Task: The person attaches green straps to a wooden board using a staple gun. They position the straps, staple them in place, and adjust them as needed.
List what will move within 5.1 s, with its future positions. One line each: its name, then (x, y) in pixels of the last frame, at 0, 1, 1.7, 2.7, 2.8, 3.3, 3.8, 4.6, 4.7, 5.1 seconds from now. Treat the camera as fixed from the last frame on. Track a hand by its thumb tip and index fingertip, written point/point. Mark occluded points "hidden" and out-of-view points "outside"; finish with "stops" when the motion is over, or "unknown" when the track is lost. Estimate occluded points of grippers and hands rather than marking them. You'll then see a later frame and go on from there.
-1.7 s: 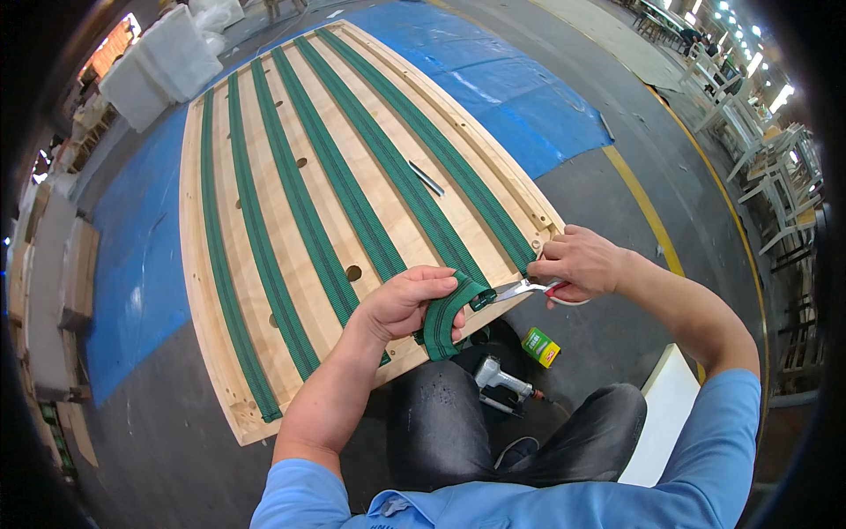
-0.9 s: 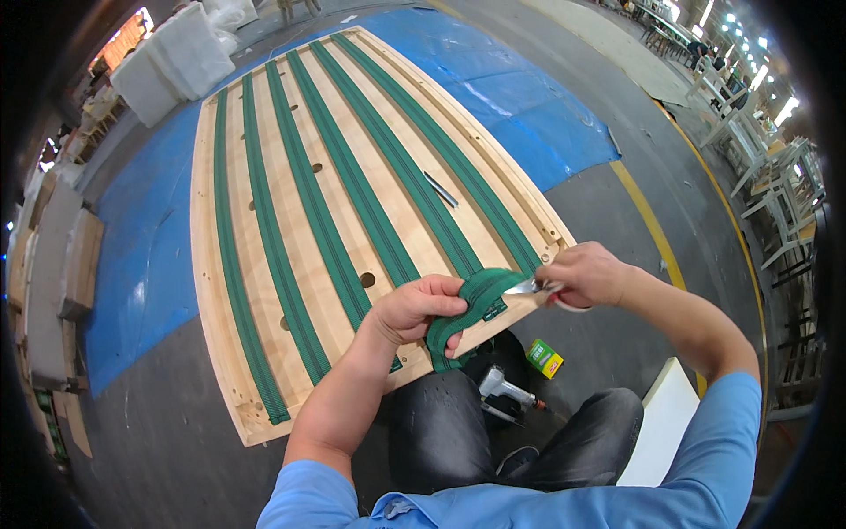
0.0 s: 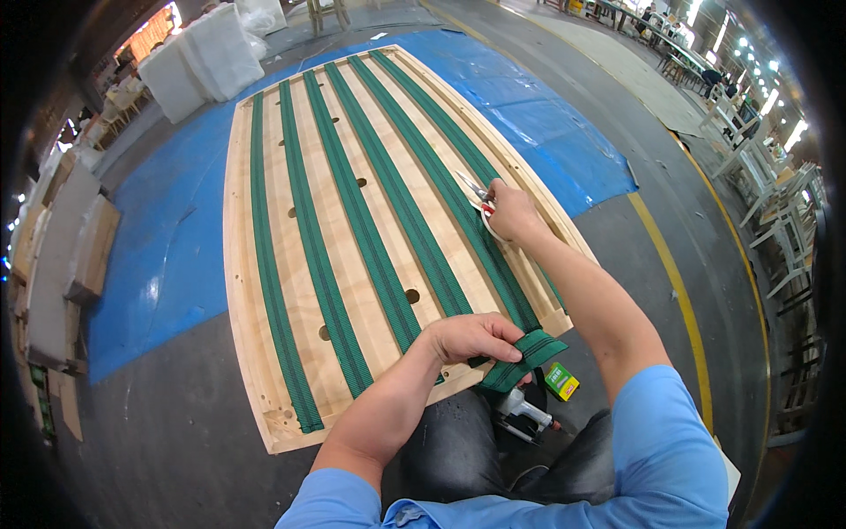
red-handled scissors: (484, 208) (569, 385) (578, 383) (554, 384) stops
silver pneumatic staple gun: (522, 413) (522, 413) (522, 413) (522, 413) (510, 409) (512, 409) (512, 419) (515, 478) (491, 479) (505, 438)
long loose green webbing strap: (525, 358) (514, 348) (507, 334) (506, 312) (491, 307) (456, 379) (450, 394) (464, 384) stops
silver staple strips: (471, 185) (563, 370) stops
left hand: (517, 360)/(533, 365) (510, 335)/(518, 343) (501, 324)/(510, 330) (491, 306)/(504, 307) (485, 303)/(492, 306) (440, 390)/(444, 379) (432, 412)/(439, 395) (446, 400)/(455, 379) (443, 396)/(454, 373) (440, 401)/(447, 381)
right hand: (491, 211)/(493, 194) (556, 384)/(566, 381) (562, 381)/(576, 377) (529, 396)/(528, 392) (517, 416)/(517, 412) (517, 410)/(519, 399) (516, 431)/(516, 412) (485, 481)/(511, 474) (465, 481)/(490, 477) (503, 427)/(503, 436)

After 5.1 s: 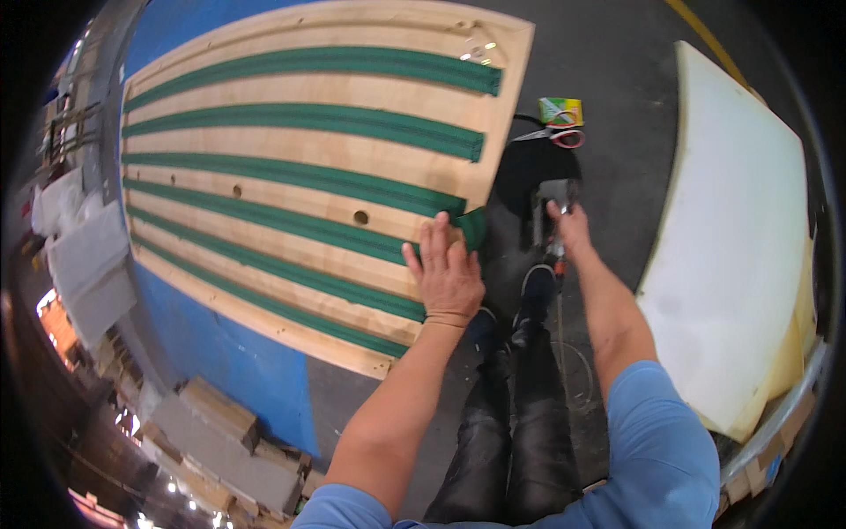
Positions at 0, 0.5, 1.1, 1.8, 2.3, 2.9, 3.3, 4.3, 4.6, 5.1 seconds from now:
silver pneumatic staple gun: (555, 212) (552, 190) (544, 158) (532, 218) (558, 152) (604, 351) (673, 470) (584, 498) (525, 509) (492, 525)
long loose green webbing strap: (471, 229) (465, 235) (462, 248) (470, 243) (463, 256) (464, 224) (450, 457) (353, 509) (336, 502) (317, 502)
left hand: (470, 254)/(459, 238) (465, 258)/(456, 247) (460, 266)/(455, 255) (467, 266)/(461, 256) (464, 270)/(456, 267) (460, 248)/(449, 231) (430, 463)/(421, 458) (324, 513)/(326, 510) (304, 506)/(307, 503) (292, 502)/(295, 498)
right hand: (547, 200)/(555, 202) (544, 196)/(558, 181) (540, 174)/(545, 155) (545, 230)/(541, 215) (565, 159)/(561, 149) (591, 352)/(600, 324) (669, 446)/(678, 441) (581, 462)/(604, 439) (527, 484)/(544, 473) (492, 501)/(511, 489)

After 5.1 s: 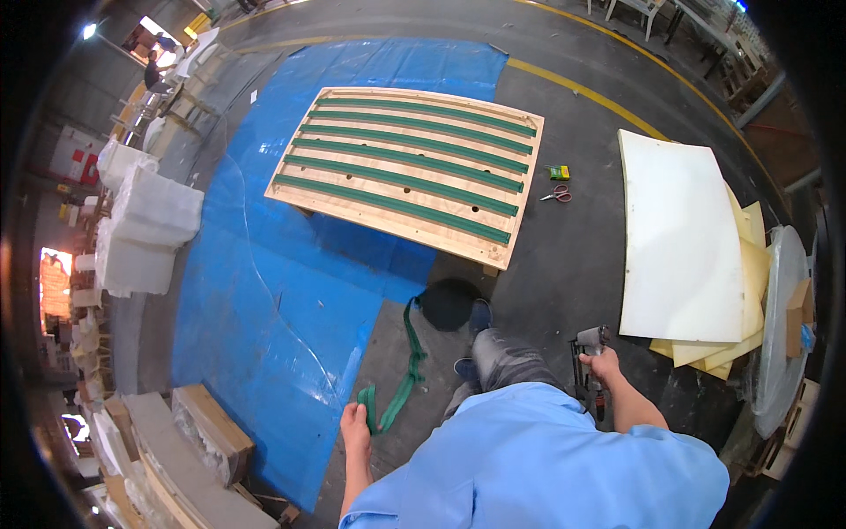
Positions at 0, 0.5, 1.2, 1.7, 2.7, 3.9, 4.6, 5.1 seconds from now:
red-handled scissors: (558, 194) (558, 194) (558, 194) (558, 190) (587, 188) (517, 317) (492, 310) (492, 310)
silver pneumatic staple gun: (590, 360) (593, 332) (532, 201) (504, 241) (507, 252) (396, 320) (392, 322) (398, 327)
long loose green webbing strap: (394, 401) (406, 331) (503, 215) (503, 241) (531, 256) (399, 288) (400, 301) (399, 303)
green and yellow staple box: (559, 172) (559, 172) (559, 172) (559, 172) (558, 191) (487, 303) (490, 296) (490, 296)
silver staple strips: (549, 166) (549, 166) (549, 166) (549, 166) (555, 180) (489, 293) hidden hidden
round black stool: (449, 304) (449, 304) (449, 304) (449, 304) (449, 304) (449, 304) (449, 304) (386, 269)
left hand: (360, 402)/(362, 401) (423, 358)/(422, 351) (546, 217)/(541, 221) (527, 241)/(517, 250) (521, 249)/(518, 260) (398, 328)/(399, 327) (393, 330)/(395, 330) (400, 334)/(402, 333)
right hand: (578, 356)/(588, 350) (588, 332)/(596, 323) (535, 193)/(537, 208) (550, 197)/(545, 192) (566, 190)/(561, 182) (487, 311)/(499, 297) (452, 289)/(463, 282) (411, 286)/(426, 273)

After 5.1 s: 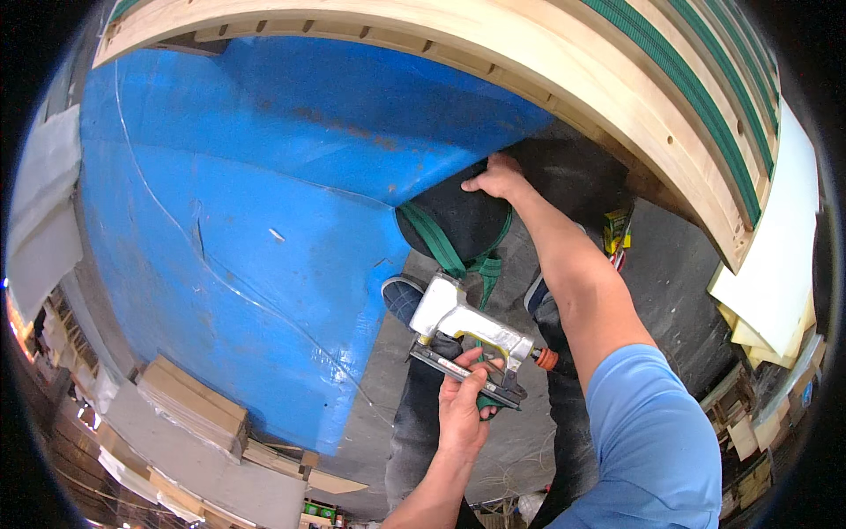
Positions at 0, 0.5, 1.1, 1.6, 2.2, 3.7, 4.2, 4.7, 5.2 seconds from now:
silver pneumatic staple gun: (467, 339) (476, 333) (499, 328) (523, 325) (669, 330) (611, 251) (695, 313) hidden hidden
long loose green webbing strap: (459, 264) (431, 259) (552, 208) (514, 370) (654, 352) (689, 182) (699, 259) (682, 230) (674, 203)
round black stool: (455, 217) (468, 271) (499, 233) (495, 214) (495, 214) hidden hidden hidden hidden
left hand: (480, 370)/(478, 352) (483, 369)/(484, 350) (502, 374)/(506, 350) (525, 381)/(530, 357) (651, 372)/(656, 324) (665, 197)/(687, 200) (717, 248)/(727, 232) (723, 177)/(705, 159) (726, 159)/(717, 165)
right hand: (460, 188)/(482, 153) (492, 297)/(493, 265) (537, 259)/(547, 223) (544, 355)/(547, 323) (668, 343)/(671, 335) (616, 252)/(618, 259) (700, 258)/(694, 241) (701, 223)/(688, 217) (710, 177)/(696, 172)

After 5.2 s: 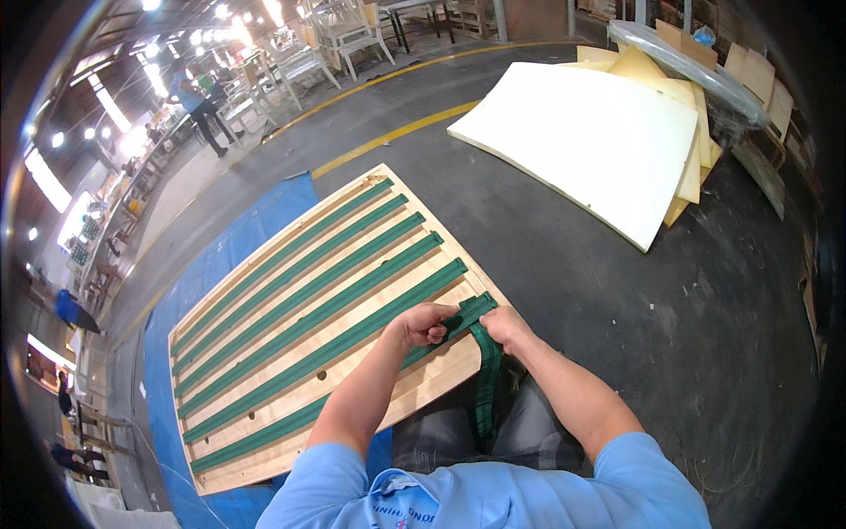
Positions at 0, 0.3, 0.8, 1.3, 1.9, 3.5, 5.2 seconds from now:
long loose green webbing strap: (488, 352) (497, 351) (493, 356) (491, 348) (473, 339) (457, 321) (448, 311)
left hand: (457, 306)/(460, 316) (459, 305)/(473, 308) (461, 303)/(474, 307) (439, 298)/(451, 298) (422, 267)/(432, 267) (446, 406)/(449, 400) (459, 378)/(458, 371)
right hand: (476, 315)/(476, 322) (479, 313)/(480, 318) (478, 323)/(479, 323) (502, 362)/(503, 346) (507, 353)/(514, 344) (428, 264)/(442, 268) (434, 269)/(437, 277)

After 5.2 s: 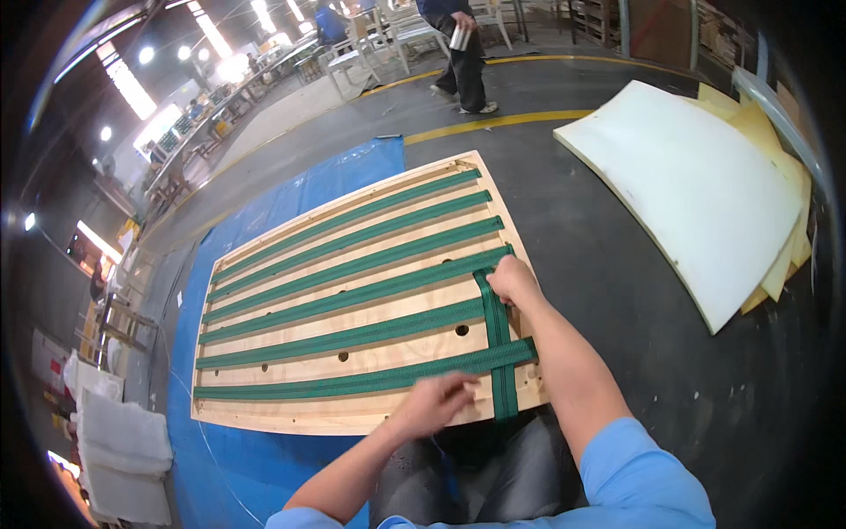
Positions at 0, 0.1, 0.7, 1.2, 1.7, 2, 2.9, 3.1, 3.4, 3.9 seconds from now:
long loose green webbing strap: (498, 333) (502, 332) (505, 332) (509, 325) (511, 331) (510, 330) (492, 307) stops
left hand: (478, 416)/(481, 406) (471, 386)/(474, 375) (456, 377)/(458, 363) (453, 259)/(453, 248) (485, 253)/(493, 258) (487, 254)/(495, 257) (467, 214)/(464, 210) (466, 204)/(462, 200) (460, 201)/(457, 203) (460, 200)/(460, 208)
right hand: (500, 283)/(501, 293) (500, 279)/(505, 289) (504, 279)/(510, 293) (506, 273)/(510, 275) (502, 269)/(506, 271) (507, 268)/(510, 273) (477, 220)/(473, 224) stops

